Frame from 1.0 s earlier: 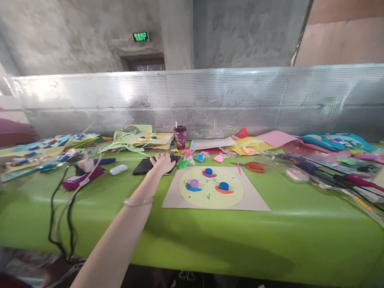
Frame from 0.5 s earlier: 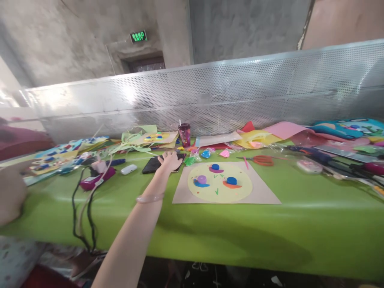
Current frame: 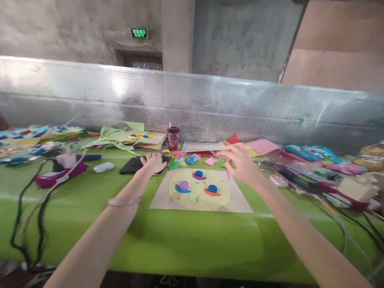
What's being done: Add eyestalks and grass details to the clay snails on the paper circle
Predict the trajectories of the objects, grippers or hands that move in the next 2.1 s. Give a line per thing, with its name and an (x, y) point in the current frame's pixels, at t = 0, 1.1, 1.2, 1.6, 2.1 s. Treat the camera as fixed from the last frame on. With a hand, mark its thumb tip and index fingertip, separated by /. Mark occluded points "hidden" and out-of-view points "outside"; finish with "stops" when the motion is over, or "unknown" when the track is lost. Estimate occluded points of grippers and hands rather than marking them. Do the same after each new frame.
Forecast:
left hand: (166, 161)/(161, 156) (167, 161)/(162, 157) (167, 162)/(161, 157) (168, 161)/(165, 155) (166, 154)/(170, 152)
right hand: (225, 163)/(216, 159) (230, 173)/(216, 168) (230, 173)/(217, 169) (230, 172)/(214, 166) (227, 171)/(214, 167)

